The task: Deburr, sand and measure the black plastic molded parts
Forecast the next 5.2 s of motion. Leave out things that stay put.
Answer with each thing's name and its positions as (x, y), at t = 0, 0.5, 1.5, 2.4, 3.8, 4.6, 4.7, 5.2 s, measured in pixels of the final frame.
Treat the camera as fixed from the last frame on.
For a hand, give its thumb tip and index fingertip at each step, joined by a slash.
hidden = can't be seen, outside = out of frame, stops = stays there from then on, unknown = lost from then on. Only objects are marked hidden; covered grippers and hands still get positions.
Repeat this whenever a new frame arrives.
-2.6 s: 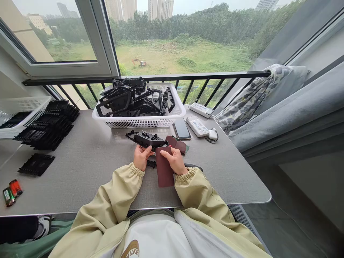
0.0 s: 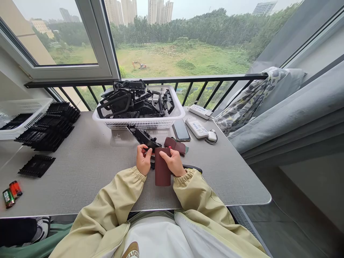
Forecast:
black plastic molded frame: (144, 138) (143, 138) (149, 142) (148, 141) (162, 144) stops
large maroon sandpaper sheet: (163, 166) (164, 165) (168, 167) (163, 166) (170, 165) (165, 163) (165, 164) (164, 167)
left hand: (153, 148)/(146, 148) (150, 146)/(144, 147) (152, 147)/(146, 142) (152, 147)/(146, 144) (156, 153)/(154, 146) (159, 152)/(152, 152) (158, 151)/(151, 152) (157, 151)/(150, 149)
right hand: (160, 151)/(163, 157) (161, 150)/(164, 156) (164, 150)/(162, 152) (160, 153)/(164, 161) (171, 147)/(168, 148) (167, 147)/(166, 151) (166, 148)/(165, 151) (161, 150)/(160, 153)

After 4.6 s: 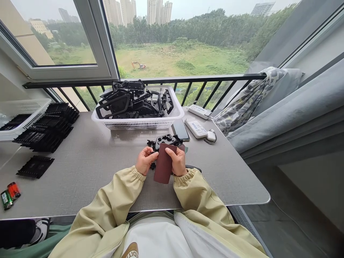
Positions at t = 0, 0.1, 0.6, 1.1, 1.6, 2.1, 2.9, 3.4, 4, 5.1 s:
black plastic molded frame: (163, 143) (163, 143) (162, 142) (163, 143) (162, 143) (162, 143) (159, 142) (160, 142) (159, 143) (154, 144)
left hand: (158, 152)/(151, 153) (157, 152)/(150, 153) (156, 151)/(149, 150) (150, 148)/(149, 150) (151, 148)/(149, 150) (151, 148)/(149, 150) (152, 148)/(144, 149) (152, 149)/(145, 150) (152, 149)/(143, 151) (152, 148)/(147, 146)
right hand: (166, 148)/(165, 151) (165, 148)/(164, 151) (160, 150)/(159, 154) (158, 153)/(159, 157) (160, 151)/(158, 154) (160, 151)/(158, 154) (158, 152)/(160, 157) (157, 153)/(159, 158) (160, 151)/(161, 156) (172, 146)/(171, 149)

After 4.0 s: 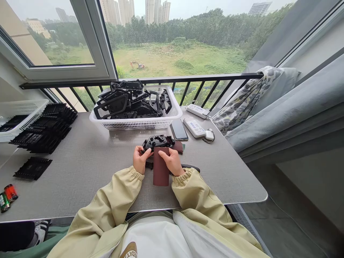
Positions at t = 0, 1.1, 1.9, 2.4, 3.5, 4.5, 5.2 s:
black plastic molded frame: (157, 143) (153, 144) (153, 141) (154, 142) (149, 145) (144, 146) (143, 146)
large maroon sandpaper sheet: (161, 166) (167, 161) (161, 169) (160, 169) (168, 160) (160, 168) (161, 168)
left hand: (151, 149)/(142, 151) (150, 148)/(146, 146) (144, 143)/(146, 141) (147, 146)/(148, 143) (146, 148)/(142, 151) (152, 148)/(154, 145) (151, 147)/(155, 147)
right hand: (158, 151)/(160, 156) (170, 146)/(169, 148) (157, 153)/(159, 157) (156, 153)/(161, 160) (172, 145)/(169, 146) (157, 153)/(160, 158) (158, 153)/(161, 158)

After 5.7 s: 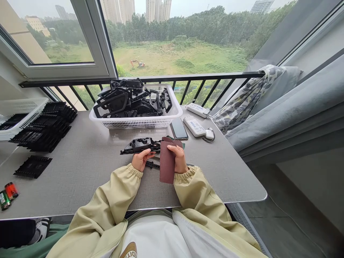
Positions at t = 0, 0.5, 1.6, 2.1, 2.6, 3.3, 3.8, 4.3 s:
large maroon sandpaper sheet: (168, 162) (164, 165) (164, 170) (168, 163) (162, 166) (161, 168) (164, 166) (168, 164)
right hand: (168, 146)/(166, 148) (163, 148)/(158, 149) (157, 153)/(162, 159) (166, 146)/(162, 147) (161, 149)/(159, 151) (158, 151)/(160, 156) (161, 149)/(159, 152) (166, 147)/(163, 149)

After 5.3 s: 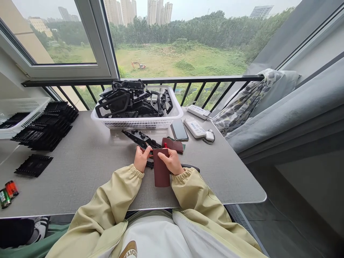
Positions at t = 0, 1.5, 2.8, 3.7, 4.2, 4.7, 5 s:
black plastic molded frame: (142, 140) (145, 141) (144, 141) (149, 157) (150, 162) stops
right hand: (158, 153)/(162, 159) (160, 152)/(162, 156) (165, 147)/(165, 151) (157, 154)/(157, 158) (161, 151)/(159, 152) (159, 152)/(159, 155) (160, 152)/(161, 156)

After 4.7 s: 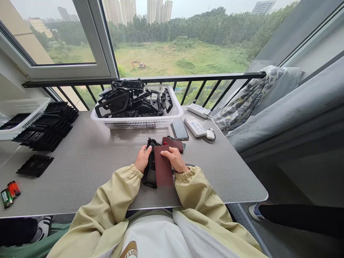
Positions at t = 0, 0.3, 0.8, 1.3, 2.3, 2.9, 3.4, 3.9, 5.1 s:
black plastic molded frame: (150, 162) (151, 162) (151, 162) (150, 161) (151, 162) (145, 155) (152, 150) (146, 153) (145, 155)
large maroon sandpaper sheet: (163, 166) (164, 165) (165, 164) (164, 165) (164, 167) (171, 136) stops
thin metal deburring tool: hidden hidden hidden hidden hidden (163, 159) hidden hidden (154, 143)
left hand: (154, 145)/(152, 147) (153, 145)/(152, 147) (153, 145)/(150, 147) (154, 146)/(149, 146) (151, 143)/(150, 149) (135, 140)/(142, 142) (146, 143)/(148, 139) (137, 139)/(146, 139) (141, 140)/(148, 141)
right hand: (159, 152)/(159, 155) (160, 152)/(161, 156) (163, 149)/(165, 153) (162, 150)/(164, 154) (161, 152)/(163, 155) (175, 139)/(176, 140) (149, 155)/(150, 157) (153, 148)/(150, 144) (155, 142)/(150, 139)

